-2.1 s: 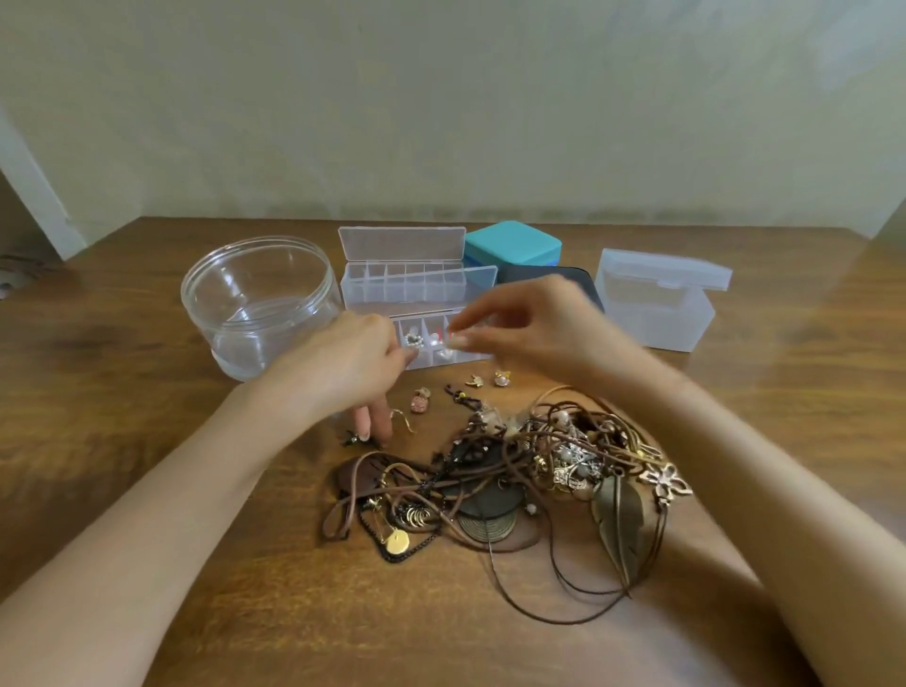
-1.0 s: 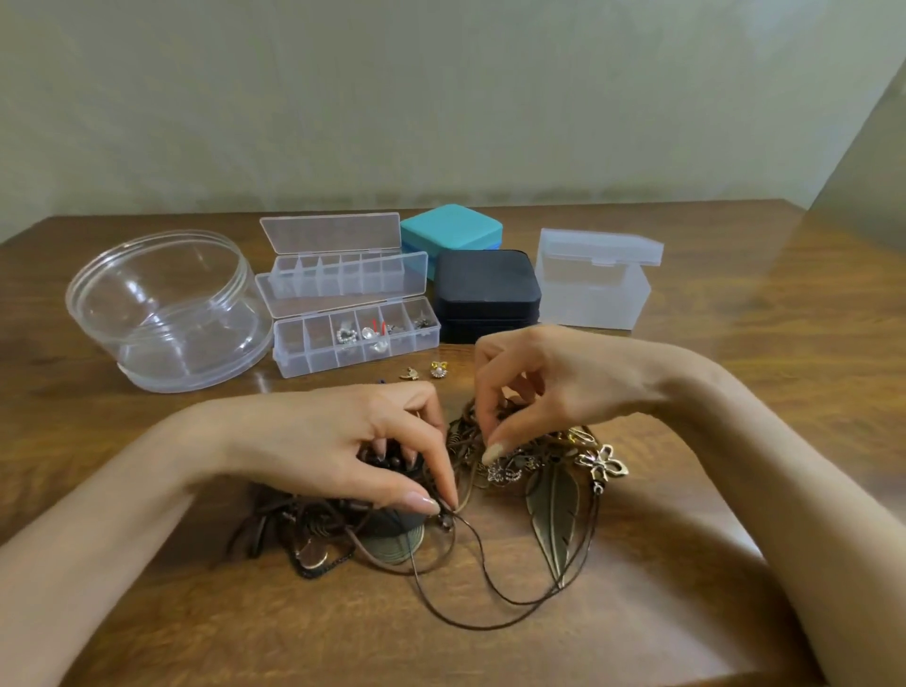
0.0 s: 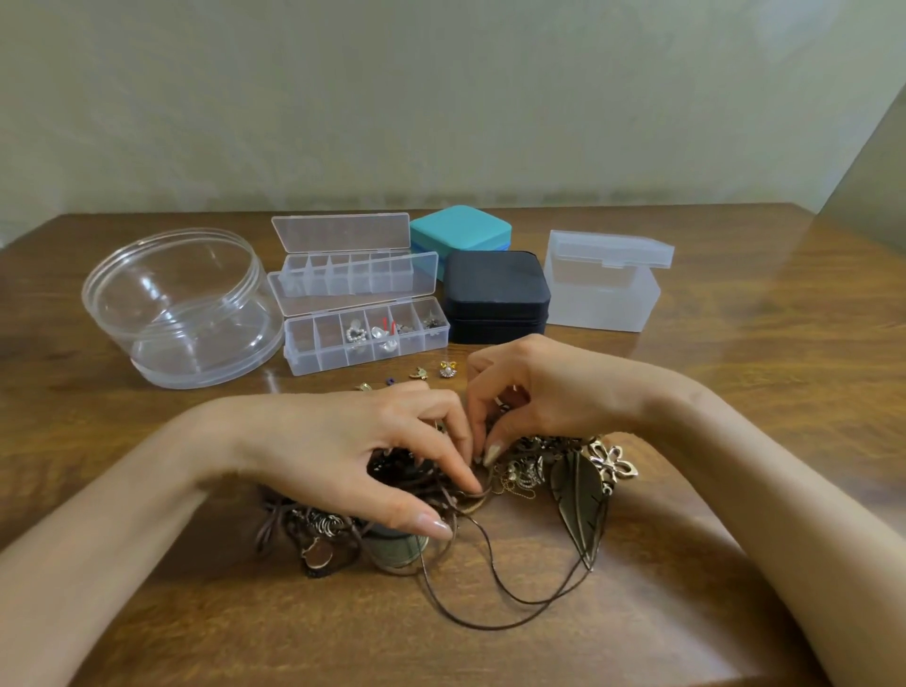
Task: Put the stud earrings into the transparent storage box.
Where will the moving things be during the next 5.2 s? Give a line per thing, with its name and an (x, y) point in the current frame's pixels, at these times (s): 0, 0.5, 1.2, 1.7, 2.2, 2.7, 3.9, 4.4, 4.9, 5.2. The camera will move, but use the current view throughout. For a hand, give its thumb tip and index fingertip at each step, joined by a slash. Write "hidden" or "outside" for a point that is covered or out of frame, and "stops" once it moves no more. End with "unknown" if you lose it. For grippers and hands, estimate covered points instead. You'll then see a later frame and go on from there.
tangled bunch of cord necklaces: (450, 496) (454, 499) (454, 492) (453, 475) stops
gold dangling chain earring: hidden hidden (480, 358) (447, 346) (430, 345) (437, 345) (382, 316) (371, 320) (423, 331) (437, 343)
silver crescent earring: hidden hidden hidden hidden (462, 354) (453, 340) (443, 317) (429, 315) (416, 303) (472, 293)
left hand: (455, 526)/(492, 493) (458, 543)/(504, 504) (453, 546)/(509, 509) (467, 372)/(476, 350) (450, 344)/(448, 349) (435, 337)/(434, 341) (388, 271)/(401, 295) (390, 292)/(397, 305) (417, 331)/(435, 296) (428, 354)/(444, 309)
right hand: (479, 457)/(471, 447) (462, 439)/(469, 431) (468, 333)/(482, 328) (447, 329)/(451, 325) (480, 379)/(478, 372) (479, 354)/(477, 356) (481, 347)/(454, 325) (477, 339)/(456, 332) (457, 359)/(451, 361) (496, 297)/(480, 311)

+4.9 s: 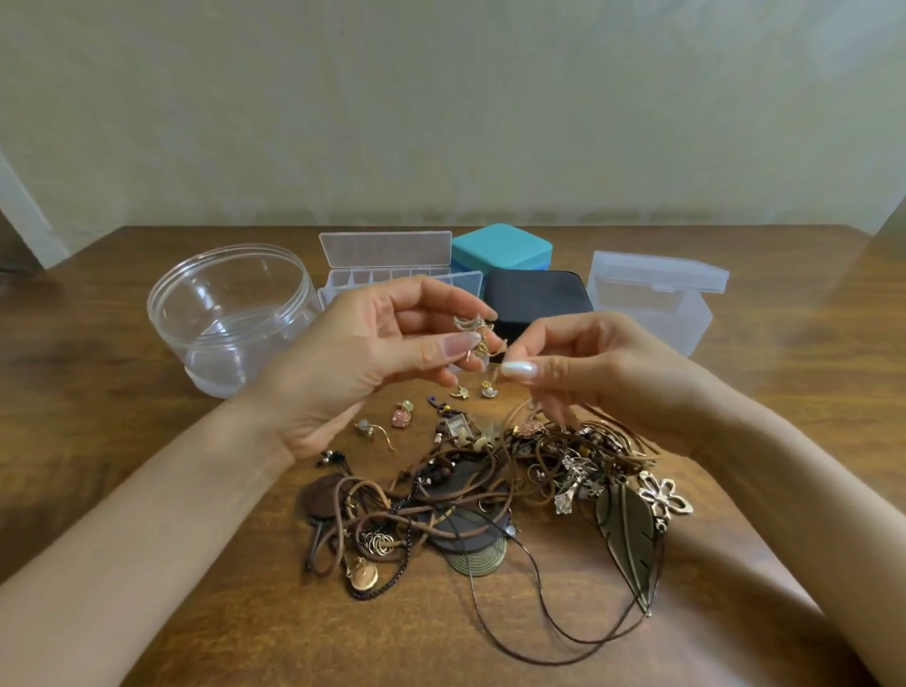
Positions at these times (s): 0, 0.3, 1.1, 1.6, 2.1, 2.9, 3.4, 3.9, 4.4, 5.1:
gold dangling chain earring: (477, 354) (492, 366) (381, 402) (383, 394) (383, 394) (383, 394) (383, 394) (379, 396) (418, 358) (447, 338)
gold dangling chain earring: hidden hidden hidden hidden hidden (336, 420) (342, 425) (378, 334) (385, 306) (410, 327)
silver crescent earring: (470, 324) (528, 316) (497, 343) (494, 348) (493, 327) (507, 346) (502, 358) (497, 373) (491, 389) (491, 389)
left hand: (473, 354)/(489, 318) (484, 378)/(498, 332) (389, 382)/(396, 375) (340, 364)/(375, 350) (342, 388)/(366, 383) (346, 406)/(348, 381) (364, 413)/(354, 400) (388, 314)/(376, 320) (386, 292)/(379, 287) (409, 312)/(407, 311)
right hand: (509, 382)/(502, 384) (554, 322)/(535, 335) (526, 353)/(514, 364) (521, 353)/(509, 365) (531, 339)/(505, 333) (532, 329)/(511, 323) (431, 360)/(419, 356) (379, 370)/(379, 358) (424, 359)/(413, 354) (451, 335)/(445, 336)

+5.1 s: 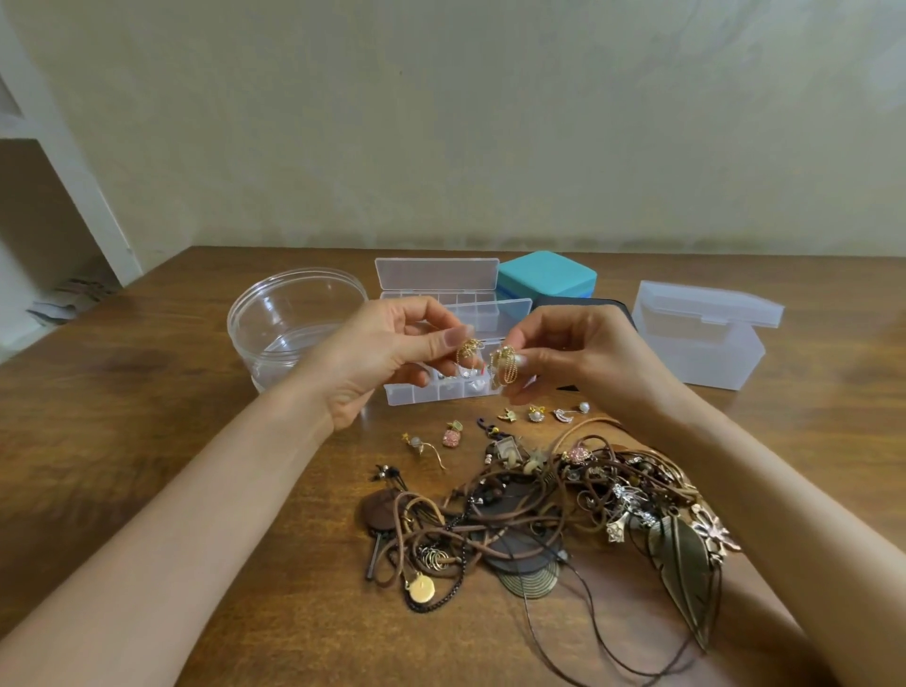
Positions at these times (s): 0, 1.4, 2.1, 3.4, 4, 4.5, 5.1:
gold dangling chain earring: (504, 364) (497, 347) (487, 354) (546, 310) (555, 297) (529, 326) (522, 333)
gold dangling chain earring: (470, 353) (496, 319) (476, 345) (487, 320) (480, 323) stops
left hand: (471, 339)/(467, 338) (492, 325)/(493, 298) (475, 324)/(482, 323) (477, 314)/(480, 320) (475, 307)/(479, 320) (477, 301)/(484, 320) (481, 307)/(504, 319)
right hand: (507, 362)/(502, 363) (507, 349)/(507, 338) (493, 347)/(494, 332) (537, 318)/(531, 318) (540, 313)/(537, 307) (519, 338)/(519, 329) (516, 347)/(507, 334)

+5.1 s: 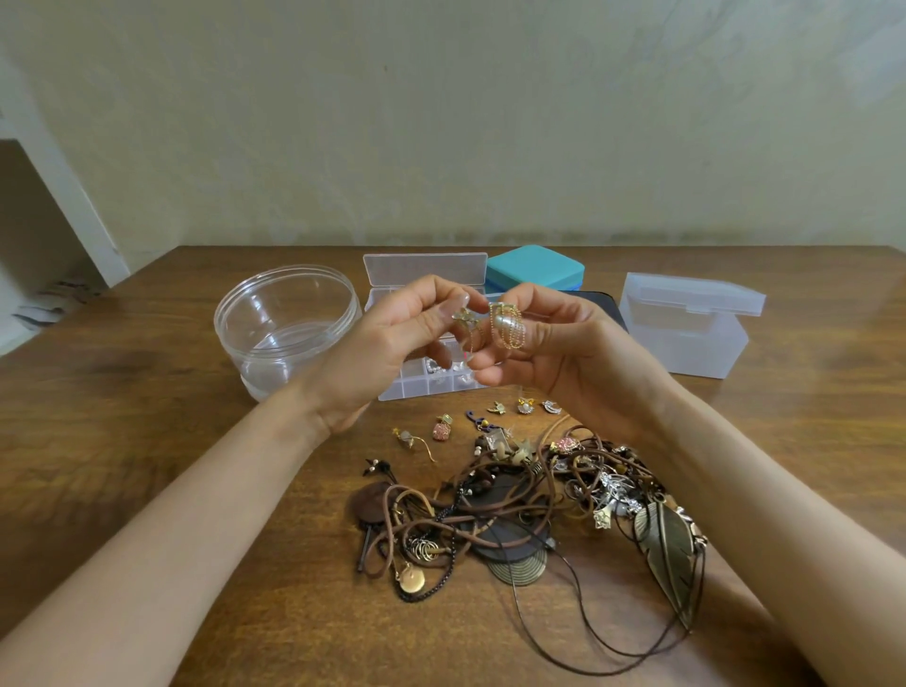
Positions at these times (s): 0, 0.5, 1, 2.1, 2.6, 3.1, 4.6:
gold dangling chain earring: (505, 324) (500, 333) (490, 335) (412, 375) stops
gold dangling chain earring: (466, 323) (460, 320) (456, 329) (413, 307) (469, 331) (485, 316) (443, 328)
left hand: (465, 300)/(489, 312) (456, 318)/(484, 323) (448, 330)/(466, 336) (406, 305)/(419, 319) (478, 321)/(479, 350) (493, 323)/(497, 326) (436, 327)/(429, 331)
right hand: (500, 339)/(491, 326) (499, 339)/(499, 335) (494, 334)/(495, 334) (418, 341)/(417, 318) (470, 350)/(481, 319) (507, 326)/(505, 317) (500, 347)/(496, 329)

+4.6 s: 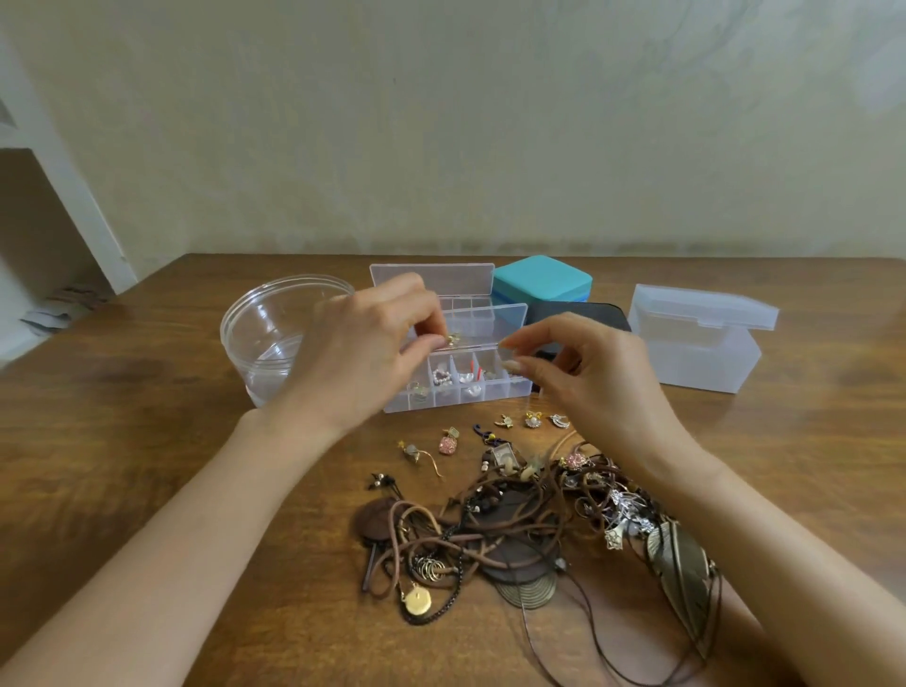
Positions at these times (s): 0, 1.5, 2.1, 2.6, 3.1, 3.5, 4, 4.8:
tangled bunch of cord necklaces: (538, 528) (538, 528) (538, 528) (538, 528) (544, 550) (548, 560) stops
gold dangling chain earring: (452, 340) hidden (423, 379) stops
left hand: (444, 338)/(437, 343) (460, 413)/(442, 411) (400, 434)/(409, 417) (426, 466)/(422, 424) (454, 568)/(499, 447) (484, 463)/(480, 465) (445, 349)/(435, 360) (436, 337)/(428, 340)
right hand: (509, 360)/(505, 342) (535, 378)/(513, 381) (521, 399)/(506, 401) (541, 391)/(524, 386) (563, 524)/(552, 470) (595, 397)/(593, 397) (599, 366)/(570, 377) (648, 412)/(640, 416)

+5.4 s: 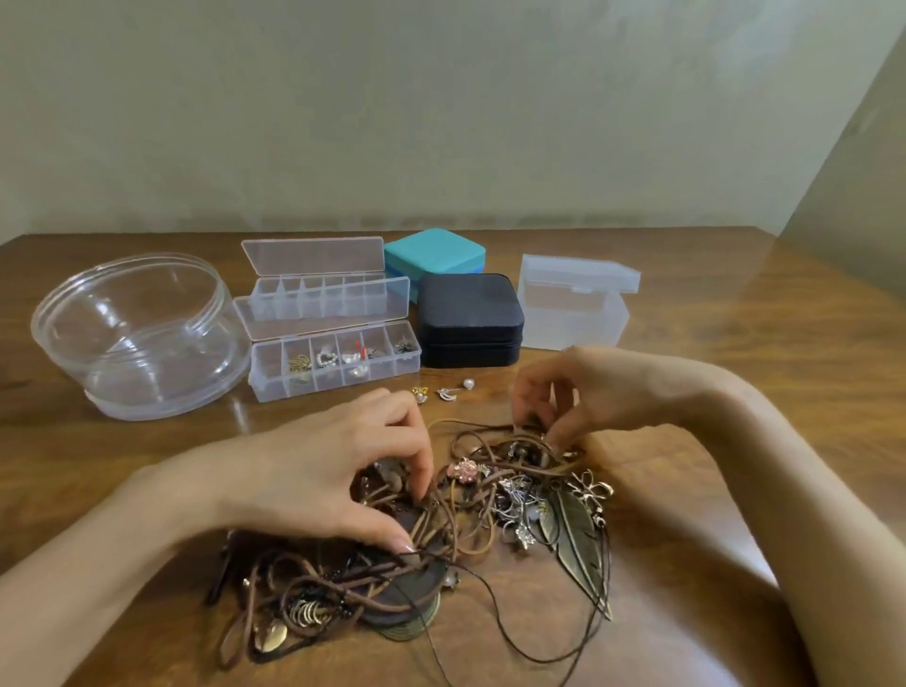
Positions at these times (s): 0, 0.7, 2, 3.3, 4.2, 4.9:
clear compartment box with earrings: (335, 360) (335, 360) (335, 360) (335, 360) (335, 360) (258, 367)
gold and crystal stud earring: (420, 394) hidden hidden (415, 382) hidden (263, 364)
gold and crystal stud earring: hidden (543, 479) (478, 383) (477, 384) hidden (279, 341)
left hand: (426, 552)/(428, 500) (425, 560)/(442, 500) (423, 383)/(413, 376) (410, 382)/(417, 357) (283, 342)/(283, 340) (246, 304)/(276, 293)
right hand: (532, 454)/(514, 430) (546, 499)/(536, 454) (485, 391)/(469, 385) (484, 379)/(479, 343) (458, 400)/(444, 373) (318, 348)/(278, 324)

